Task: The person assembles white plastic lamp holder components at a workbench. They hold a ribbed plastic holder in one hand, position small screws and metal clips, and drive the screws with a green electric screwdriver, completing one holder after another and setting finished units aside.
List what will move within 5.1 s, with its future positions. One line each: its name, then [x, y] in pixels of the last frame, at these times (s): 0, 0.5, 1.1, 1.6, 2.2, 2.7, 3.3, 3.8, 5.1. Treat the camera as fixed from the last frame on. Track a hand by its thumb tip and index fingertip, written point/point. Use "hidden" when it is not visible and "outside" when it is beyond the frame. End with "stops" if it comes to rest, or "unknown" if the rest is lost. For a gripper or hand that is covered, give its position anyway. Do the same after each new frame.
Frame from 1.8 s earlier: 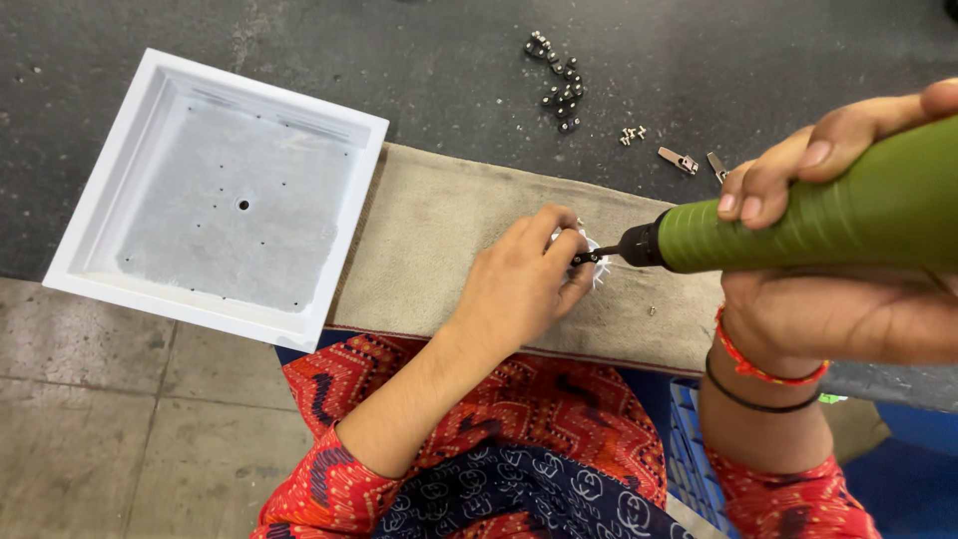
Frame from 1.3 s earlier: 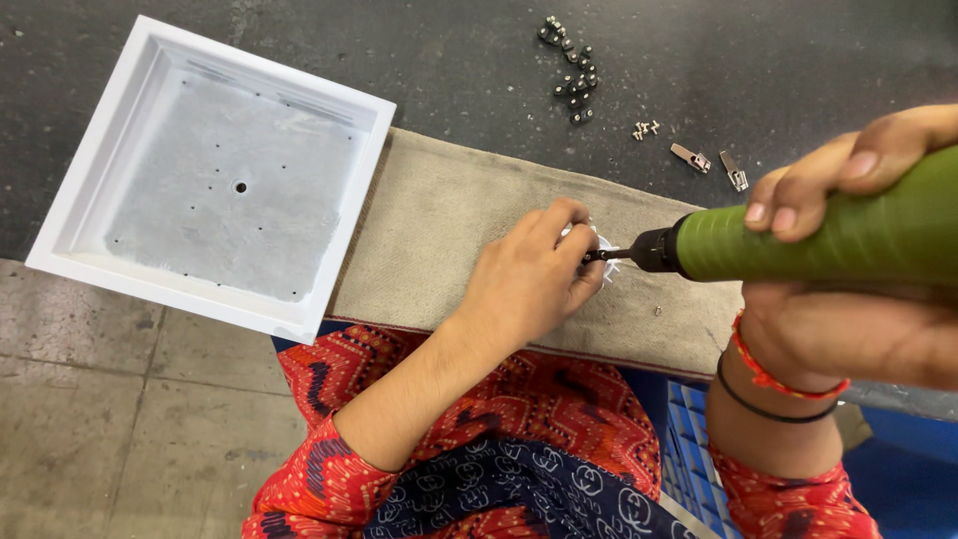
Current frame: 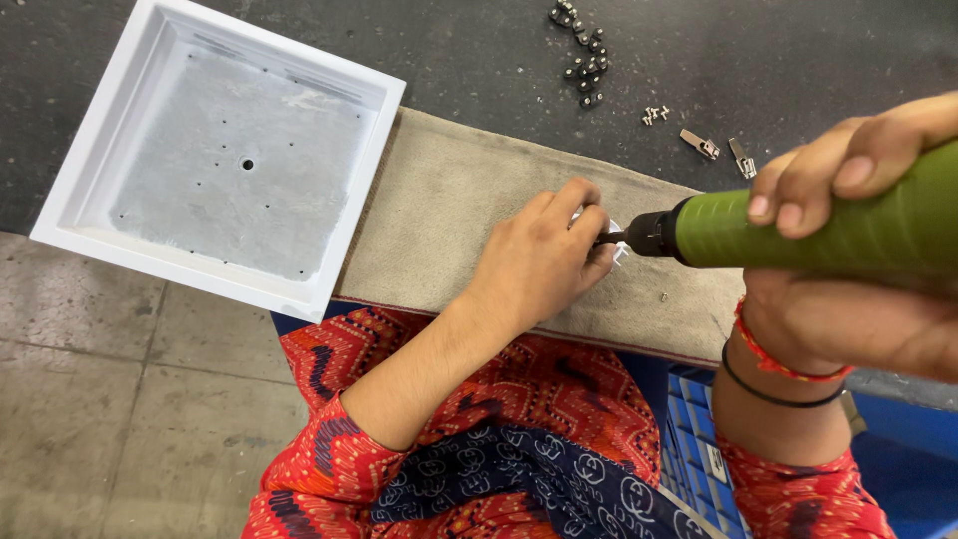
green electric screwdriver: [816, 222] [849, 188] [869, 201] [834, 208] [854, 185] [832, 190] [851, 92] [931, 105] [883, 148]
white ribbed plastic lamp holder: [603, 240] [601, 239] [582, 245] stops
small black clamp with screws: [603, 238] [599, 236] [498, 222] [510, 232] [511, 226] [507, 230] [510, 222] [512, 225] [511, 212]
left hand: [610, 250]/[589, 232] [608, 248]/[591, 227] [513, 226]/[507, 217] [508, 242]/[507, 226] [520, 224]/[525, 210] [499, 244]/[511, 221] [497, 232]/[505, 220] [503, 235]/[509, 219] [506, 221]/[504, 205]
right hand: outside/[870, 200] outside/[934, 120] outside outside/[875, 151] outside/[936, 107] outside/[868, 132] outside/[803, 73] outside/[831, 98] outside/[808, 129]

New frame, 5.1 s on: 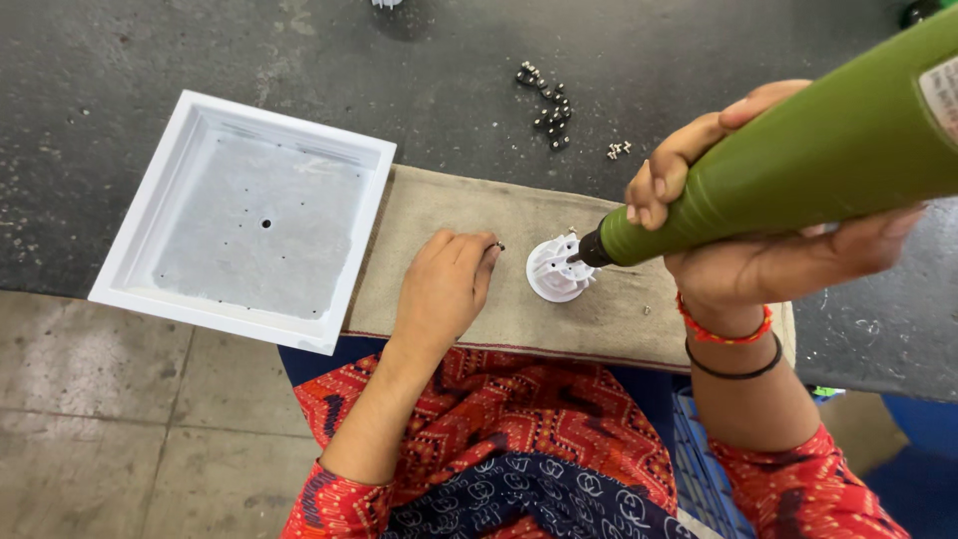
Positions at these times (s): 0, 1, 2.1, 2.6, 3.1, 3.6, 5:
green electric screwdriver: [786, 162] [808, 196] [784, 200] [800, 191] [768, 202] [762, 212] [869, 184]
white ribbed plastic lamp holder: [560, 268] [578, 271] [575, 266] [569, 270] [570, 268] [572, 266] [586, 278]
small black clamp with screws: [498, 247] hidden [583, 261] [578, 261] [579, 261] [582, 260] hidden
left hand: [495, 255]/[491, 241] [569, 286]/[578, 259] [575, 276]/[574, 265] [594, 292]/[561, 225] [594, 293]/[570, 228] [596, 294]/[570, 226] [601, 303]/[589, 245]
right hand: [921, 218]/[729, 152] outside/[822, 156] [942, 293]/[795, 149] outside/[837, 125] [935, 270]/[821, 136] [935, 257]/[790, 196] [786, 195]/[821, 154]

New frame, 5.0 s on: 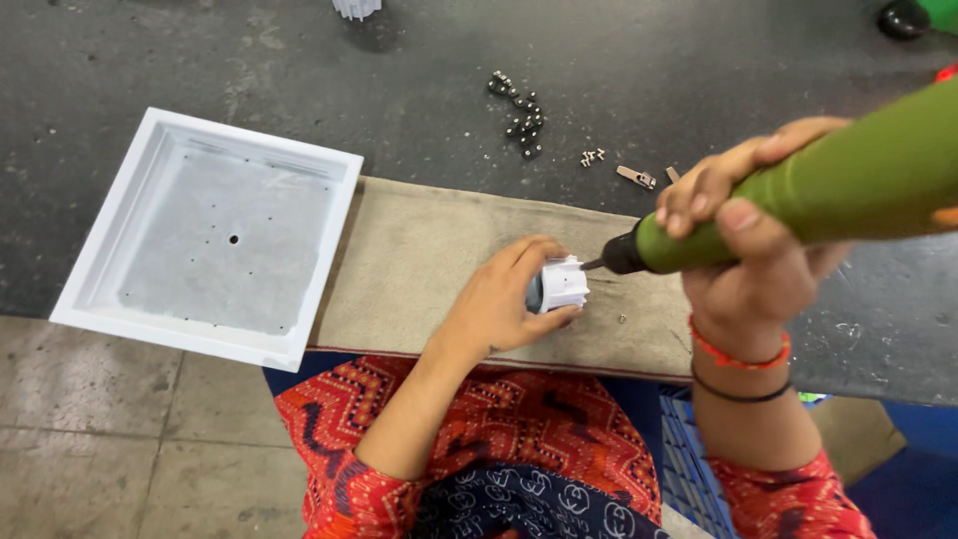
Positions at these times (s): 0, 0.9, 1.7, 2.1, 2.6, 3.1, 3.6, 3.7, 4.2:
green electric screwdriver: [808, 192] [840, 130] [803, 45] stops
white ribbed plastic lamp holder: [558, 286] [531, 275] stops
flat metal spring clip: [674, 175] hidden [664, 183] [581, 240] [537, 269] [528, 266] [534, 273] [532, 273] [571, 285]
left hand: [576, 310]/[563, 252] [544, 310]/[543, 232] [542, 301]/[517, 215] [535, 306]/[524, 224] [539, 306]/[526, 224] [533, 301]/[529, 221] [540, 290]/[534, 220] [539, 292]/[534, 222] [543, 291]/[523, 226]
right hand: [739, 202]/[774, 160] [674, 202]/[701, 158] [666, 194]/[681, 177] [584, 264]/[589, 245] [552, 291]/[556, 280] [547, 283]/[550, 264] [534, 280]/[548, 272] [535, 279]/[545, 271] [640, 242]/[638, 226]

